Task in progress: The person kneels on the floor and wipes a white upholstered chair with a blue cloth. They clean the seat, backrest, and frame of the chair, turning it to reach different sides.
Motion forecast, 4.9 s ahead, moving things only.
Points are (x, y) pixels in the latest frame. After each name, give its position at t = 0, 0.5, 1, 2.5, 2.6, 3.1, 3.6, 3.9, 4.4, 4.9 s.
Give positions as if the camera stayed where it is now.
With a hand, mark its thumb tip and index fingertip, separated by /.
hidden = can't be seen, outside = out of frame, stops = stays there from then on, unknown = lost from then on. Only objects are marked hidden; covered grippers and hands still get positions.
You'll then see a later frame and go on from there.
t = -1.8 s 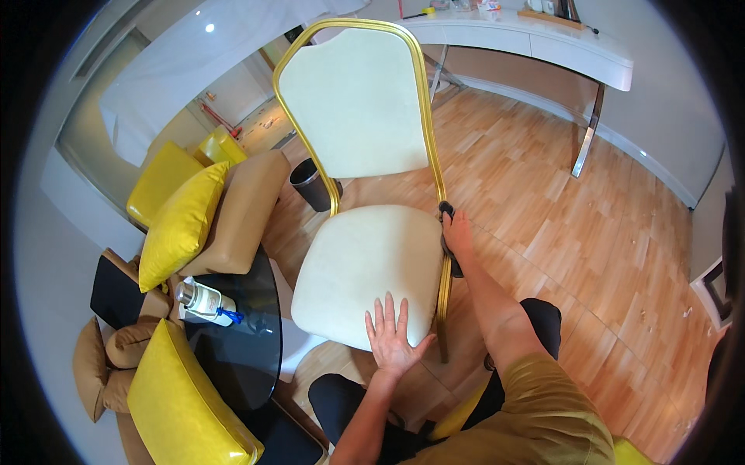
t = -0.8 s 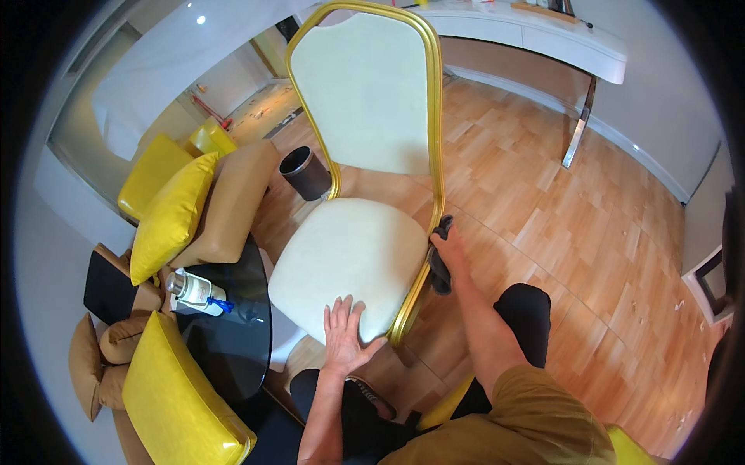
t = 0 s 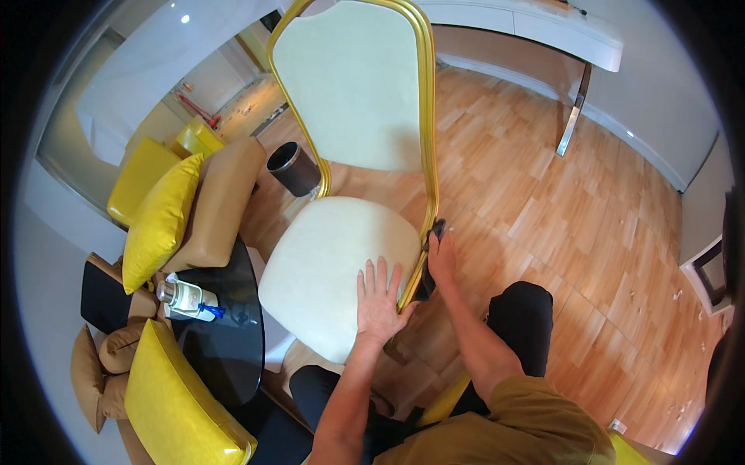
blue cloth: (431, 256) (422, 215) (424, 246) (397, 338) (398, 341) (417, 315) (433, 262) (421, 294) (433, 265) (435, 265)
left hand: (414, 303)/(397, 265) (416, 301)/(399, 265) (410, 299)/(396, 265) (399, 286)/(393, 263) (399, 286)/(393, 262) (395, 282)/(399, 259) (391, 287)/(393, 264) stops
right hand: (432, 234)/(436, 239) (428, 224)/(426, 217) (416, 258)/(426, 247) (390, 345)/(399, 333) (390, 348)/(401, 336) (410, 324)/(423, 307) (426, 272)/(436, 256) (409, 297)/(426, 286) (428, 245)/(436, 251) (438, 248)/(437, 248)

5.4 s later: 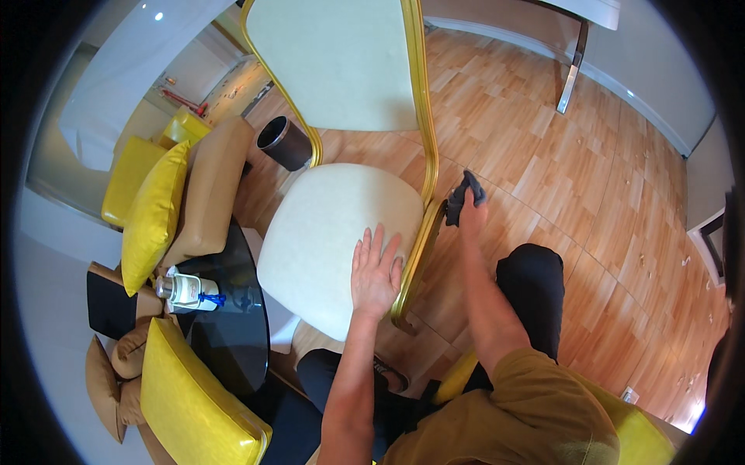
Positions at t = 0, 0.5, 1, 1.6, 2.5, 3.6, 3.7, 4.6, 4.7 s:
white chair with gold frame: (349, 156) (358, 153) (341, 158) (354, 145) (351, 149) (393, 141) (396, 139) (400, 130) (397, 130)
blue cloth: (462, 198) (436, 195) (440, 149) (438, 165) (441, 152) (462, 131) (461, 140) (458, 192) (452, 196)
left hand: (397, 260)/(397, 236) (403, 259)/(402, 234) (397, 262)/(397, 236) (408, 252)/(406, 226) (409, 309)/(377, 268) (383, 262)/(362, 234) (386, 262)/(364, 233) (398, 265)/(369, 236) (400, 265)/(371, 237)
right hand: (461, 189)/(462, 188) (430, 199)/(444, 194) (433, 143)/(441, 139) (427, 177)/(446, 172) (433, 148)/(440, 144) (472, 116)/(499, 93) (471, 129)/(496, 110) (461, 175)/(471, 163) (456, 186)/(466, 175)

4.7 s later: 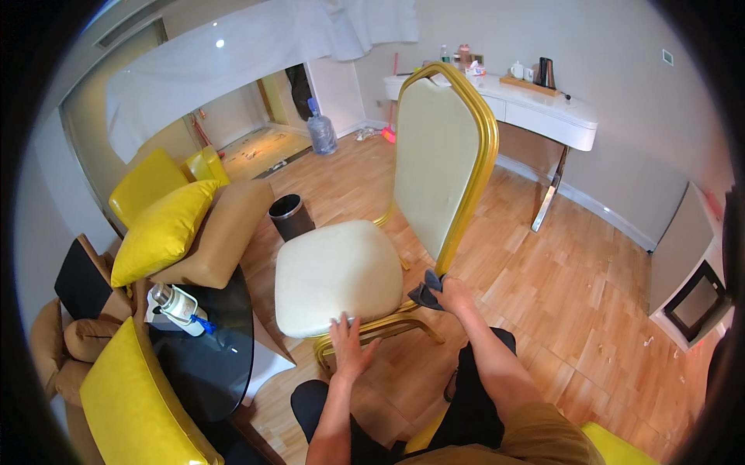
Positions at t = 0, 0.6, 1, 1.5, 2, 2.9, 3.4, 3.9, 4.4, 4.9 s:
white chair with gold frame: (393, 232) (396, 226) (397, 215) (401, 209) (403, 211) (404, 214) (411, 212) (411, 212) (405, 211) (396, 224)
blue cloth: (427, 291) (370, 310) (453, 214) (424, 222) (463, 160) (445, 213) (404, 246) (450, 246) (453, 232) (406, 323)
left hand: (377, 342)/(356, 315) (352, 307)/(348, 298) (440, 230)/(427, 207) (430, 234)/(417, 223) (467, 185)/(455, 158) (452, 233)/(450, 215) (374, 239)/(391, 239) (422, 246)/(424, 249) (489, 175)/(452, 131) (470, 209)/(454, 150)
right hand: (432, 283)/(440, 275) (400, 291)/(397, 278) (469, 221)/(488, 197) (475, 228)/(486, 205) (477, 231)/(485, 209) (489, 229)/(480, 217) (421, 259)/(437, 226) (454, 239)/(463, 224) (444, 217)/(464, 202) (405, 311)/(425, 303)

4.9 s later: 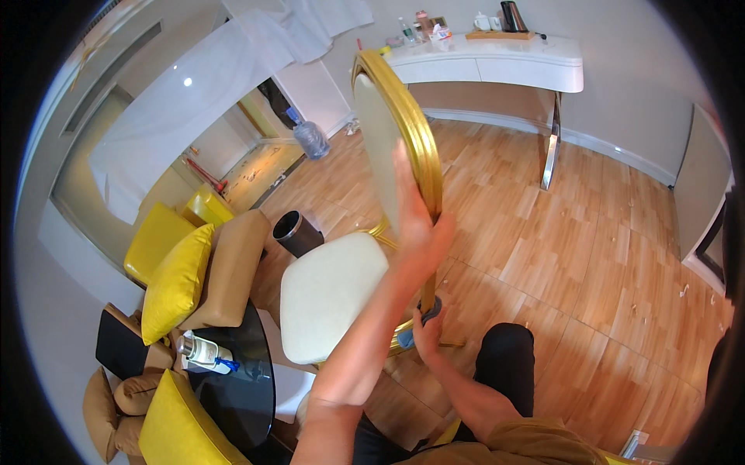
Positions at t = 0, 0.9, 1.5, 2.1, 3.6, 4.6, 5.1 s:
white chair with gold frame: (375, 232) (329, 238) (303, 250) (273, 267) (280, 270) (293, 261) (289, 260)
blue cloth: (417, 324) (392, 316) (352, 287) (347, 332) (413, 330) (379, 366) (371, 372)
left hand: (438, 210)/(399, 146) (305, 211)/(270, 160) (227, 211)/(202, 204) (238, 257)/(222, 253) (262, 270)/(240, 266) (247, 283)/(263, 288) (234, 279)/(250, 284)
right hand: (413, 312)/(433, 299) (386, 316)/(392, 293) (356, 299)/(349, 273) (341, 338)/(346, 313) (414, 338)/(409, 318) (375, 376)/(376, 355) (365, 380)/(366, 357)

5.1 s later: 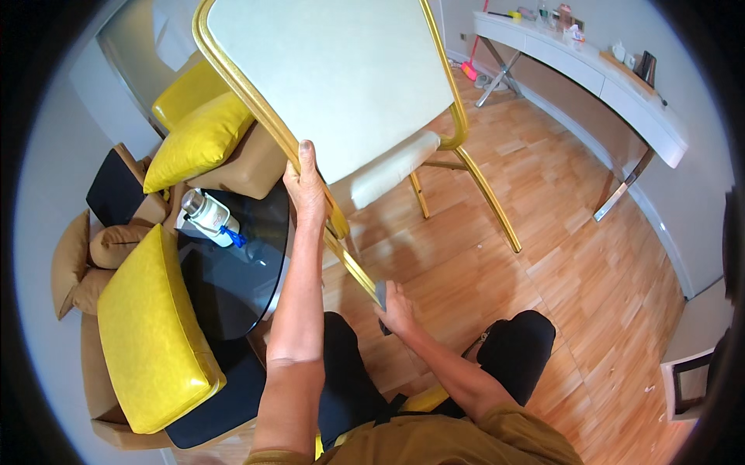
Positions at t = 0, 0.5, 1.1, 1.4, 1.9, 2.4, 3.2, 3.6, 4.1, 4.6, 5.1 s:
white chair with gold frame: (367, 151) (354, 144) (342, 139) (343, 137) (344, 140) (347, 140) (361, 127) (362, 126) (381, 144) (388, 160) (381, 165)
blue cloth: (382, 302) (405, 250) (345, 201) (385, 168) (357, 193) (436, 135) (408, 103) (418, 67) (343, 92) (359, 134) (291, 148)
left hand: (302, 143)/(313, 158) (290, 141)/(304, 156) (280, 140)/(294, 152) (284, 142)/(295, 155) (292, 148)/(303, 158) (302, 150)/(311, 160) (307, 162)/(326, 167) (318, 163)/(336, 169) (325, 198)/(342, 203) (301, 208)/(317, 199) (290, 216)/(305, 203)
right hand: (372, 307)/(384, 285) (403, 235)/(410, 227) (348, 206)/(335, 196) (387, 153)/(386, 142) (350, 196)/(354, 171) (431, 137)/(446, 127) (391, 129)/(403, 101) (396, 92)/(406, 65) (346, 124)/(329, 89) (351, 167)/(330, 136) (299, 179)/(260, 169)

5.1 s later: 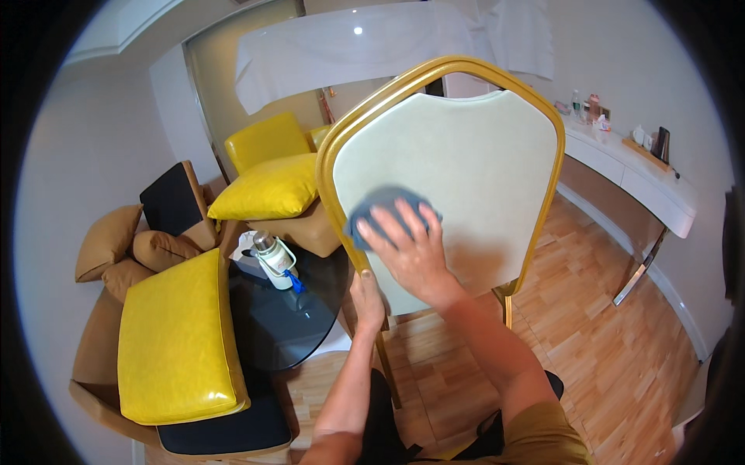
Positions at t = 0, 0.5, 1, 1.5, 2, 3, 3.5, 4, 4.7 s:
white chair with gold frame: (442, 244) (447, 252) (455, 268) (471, 263) (473, 262) (478, 254) (477, 249) (473, 250) (463, 254)
blue cloth: (389, 216) (363, 185) (451, 225) (484, 202) (497, 228) (576, 197) (545, 245) (490, 265) (551, 205)
left hand: (366, 271)/(374, 265) (371, 283)/(378, 274) (387, 308)/(392, 307) (372, 252)/(344, 229) (411, 207)/(388, 205) (396, 201)/(379, 198) (396, 199)/(381, 199) (399, 204)/(377, 198) (402, 206)/(382, 198)
right hand: (388, 241)/(365, 226) (360, 222)/(334, 202) (444, 246)/(435, 228) (452, 231)/(473, 199) (487, 242)/(503, 220) (563, 216)/(582, 197) (530, 253)/(555, 243) (472, 276)/(494, 259) (529, 211)/(552, 193)

